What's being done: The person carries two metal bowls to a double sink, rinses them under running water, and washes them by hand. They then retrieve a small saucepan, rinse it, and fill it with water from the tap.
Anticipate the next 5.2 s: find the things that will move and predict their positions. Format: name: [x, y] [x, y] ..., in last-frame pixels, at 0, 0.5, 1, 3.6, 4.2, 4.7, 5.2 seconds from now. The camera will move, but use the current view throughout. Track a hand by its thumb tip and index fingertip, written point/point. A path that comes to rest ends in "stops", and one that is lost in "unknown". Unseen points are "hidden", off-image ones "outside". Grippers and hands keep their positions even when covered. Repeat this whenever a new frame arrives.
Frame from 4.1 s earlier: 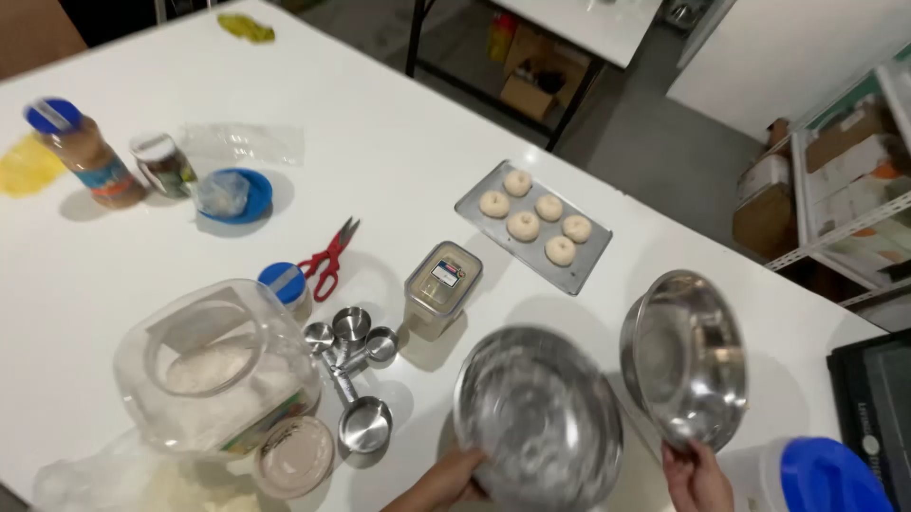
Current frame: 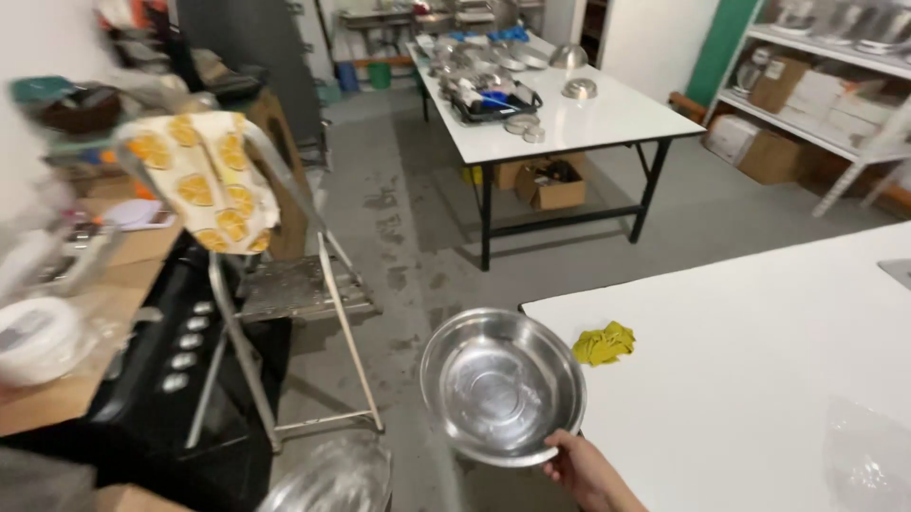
flour-coated steel bowl: hidden [420, 278] [376, 240] [354, 66] [355, 71] [339, 53] [345, 41]
wide shiny steel bowl: [501, 387] [593, 296] [520, 195] [419, 44] [431, 26] [404, 27] [424, 26]
right hand: [549, 438]/[547, 448] [599, 334]/[591, 341] [528, 221]/[525, 226] [421, 50]/[420, 53] [427, 37]/[426, 41] [409, 32]/[408, 35] [421, 31]/[421, 35]

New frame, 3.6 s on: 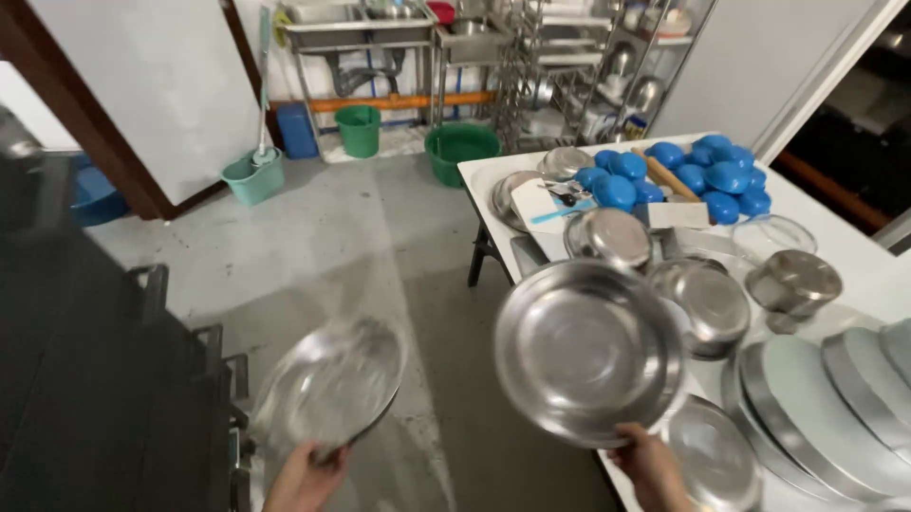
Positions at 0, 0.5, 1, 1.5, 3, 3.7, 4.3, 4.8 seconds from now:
flour-coated steel bowl: [335, 384] [329, 303] [281, 215] [296, 150] [283, 9] [296, 17] stops
wide shiny steel bowl: [589, 353] [554, 185] [437, 124] [470, 95] outside outside outside outside
left hand: [321, 447]/[334, 451] [318, 331]/[324, 336] [283, 229]/[287, 234] [285, 157]/[290, 161] [283, 8]/outside [288, 7]/outside [304, 23]/[301, 25] [303, 14]/[310, 4]
right hand: [622, 426]/[617, 436] [567, 253]/[559, 259] [475, 170]/[472, 177] [482, 133]/[480, 141] [392, 12]/[393, 17] [373, 17]/[375, 22] [348, 26]/[350, 33] [374, 23]/[375, 27]

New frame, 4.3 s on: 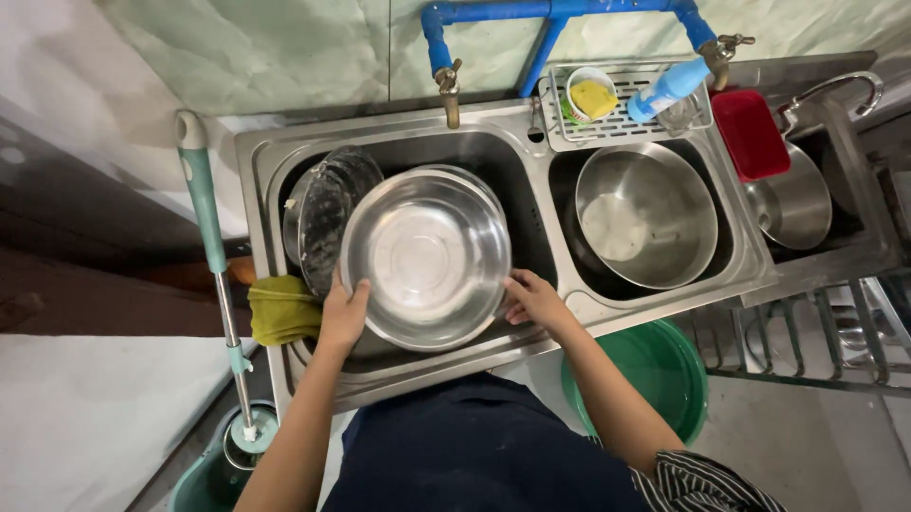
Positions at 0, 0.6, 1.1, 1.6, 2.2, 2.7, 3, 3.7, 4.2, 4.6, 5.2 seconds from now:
flour-coated steel bowl: [325, 216] [325, 216] [325, 216] [325, 216] [325, 216] [325, 216] [325, 216] [325, 216] [325, 216] [339, 207] [357, 242]
wide shiny steel bowl: [426, 259] [447, 302] [463, 247] [463, 247] [463, 247] [463, 247] [463, 247] [463, 247] [421, 238] [420, 283] [420, 283]
smaller steel bowl: [463, 178] [463, 178] [463, 178] [463, 178] [463, 178] [463, 178] [463, 178] [463, 178] [463, 178] [438, 225] [437, 214]
left hand: [366, 281]/[350, 258] [379, 320]/[403, 271] [410, 273]/[406, 250] [431, 199]/[454, 198] [436, 187]/[461, 176] [459, 186]/[450, 180] [468, 192]/[484, 196] [421, 230]/[395, 216] [422, 283]/[390, 247] [304, 260]/[283, 218] [315, 256]/[303, 227]
right hand: [507, 280]/[504, 277] [591, 271]/[584, 265] [635, 227]/[634, 230] [443, 216]/[435, 194] [425, 200]/[447, 188] [459, 172]/[461, 180] [481, 168]/[466, 168] [440, 219]/[444, 223] [407, 242]/[397, 243] [477, 268]/[475, 268] [499, 242]/[495, 234]

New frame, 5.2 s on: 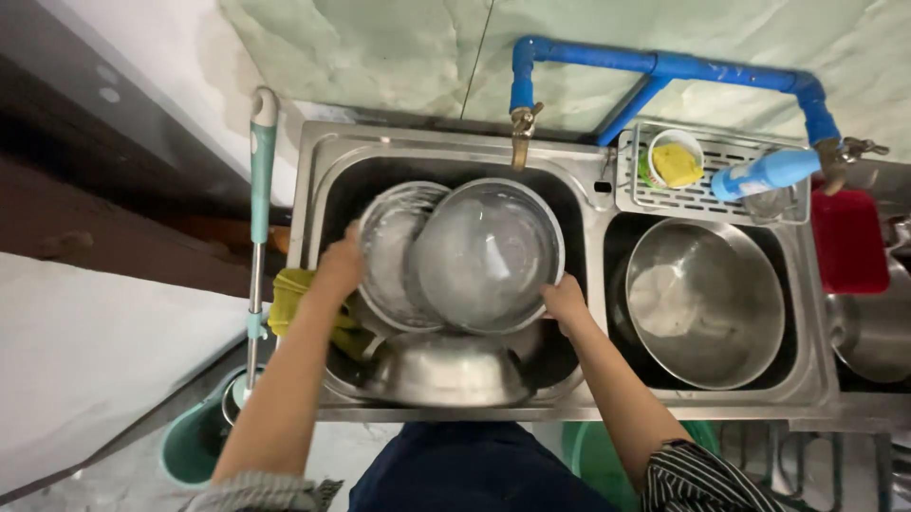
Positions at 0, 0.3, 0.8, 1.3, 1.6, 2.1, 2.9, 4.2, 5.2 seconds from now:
wide shiny steel bowl: [444, 373] [444, 373] [444, 373] [457, 368] [387, 312] [362, 239] [439, 231] [511, 254] [460, 248]
smaller steel bowl: [487, 256] [487, 243] [507, 218] [481, 257] [501, 263] [494, 300] hidden [400, 266] [400, 266]
left hand: [355, 251]/[352, 220] [375, 273]/[363, 243] [429, 314]/[422, 287] [385, 389]/[413, 330] [314, 336]/[321, 273] [291, 273]/[267, 221] [366, 284]/[354, 283] [449, 298]/[439, 269] [445, 276]/[452, 273]
right hand: [541, 285]/[539, 275] [543, 279]/[556, 251] [565, 273]/[587, 229] [531, 296]/[529, 292] [535, 314]/[535, 316] [562, 331]/[576, 285] [671, 290]/[659, 296] [475, 261]/[478, 253] [531, 289]/[538, 263]

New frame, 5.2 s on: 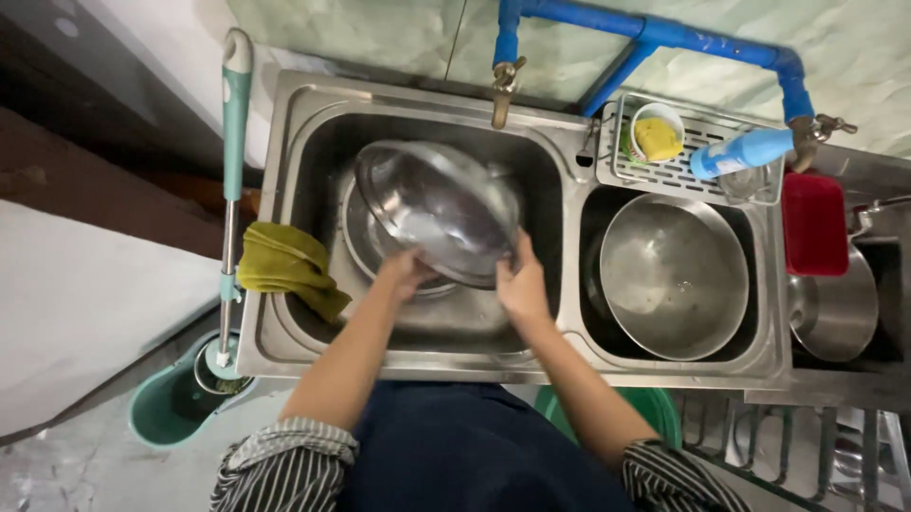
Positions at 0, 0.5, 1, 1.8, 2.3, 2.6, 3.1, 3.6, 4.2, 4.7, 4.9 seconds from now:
wide shiny steel bowl: [436, 213] [601, 248] [620, 243] [504, 243] [425, 233] [411, 228] [411, 228] [411, 228] [411, 228] [412, 228] [423, 219]
smaller steel bowl: [370, 239] [417, 219] [442, 219] [414, 228] [469, 228] stops
left hand: [422, 244]/[430, 243] [364, 238]/[358, 218] [387, 220]/[375, 225] [350, 229]/[338, 241] [367, 240]/[358, 230] [424, 233]/[426, 227] [427, 234]/[429, 226] [462, 202]/[461, 202] [484, 238]/[476, 228] [467, 281]/[466, 278] [458, 264]/[460, 259]
right hand: [503, 257]/[513, 232] [639, 322]/[661, 303] [630, 321]/[640, 310] [557, 277]/[556, 274] [673, 282]/[678, 286] [591, 246]/[565, 258] [654, 263]/[643, 265] [618, 217]/[605, 210] [540, 210]/[524, 208] [626, 259]/[614, 266] [575, 226]/[555, 236]

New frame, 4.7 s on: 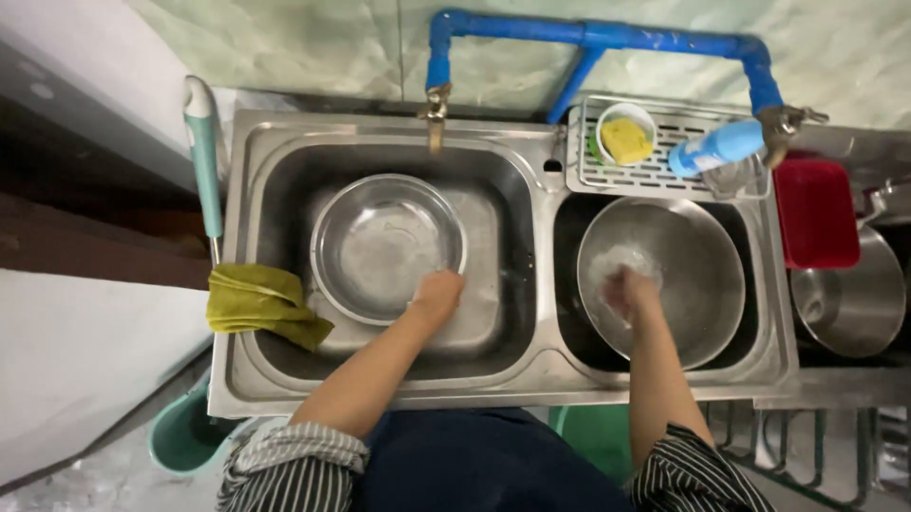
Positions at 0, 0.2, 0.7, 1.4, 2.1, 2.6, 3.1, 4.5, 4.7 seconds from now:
wide shiny steel bowl: [389, 249] [392, 242] [382, 230] [330, 194] [314, 215] [327, 223] [356, 230] [395, 246] [395, 246]
left hand: [453, 296]/[452, 292] [437, 282]/[439, 277] [425, 246]/[392, 249] [309, 200]/[293, 214] [273, 206]/[272, 225] [297, 216]/[296, 217] [333, 216]/[318, 181] [461, 279]/[464, 262] [431, 228]/[452, 225]
right hand: [617, 261]/[605, 269] [551, 234]/[533, 246] [522, 240]/[512, 234] [545, 225]/[513, 243] [595, 235]/[571, 244] [648, 248]/[639, 247] [566, 205]/[550, 204] [508, 250]/[480, 255] [424, 262]/[421, 236]

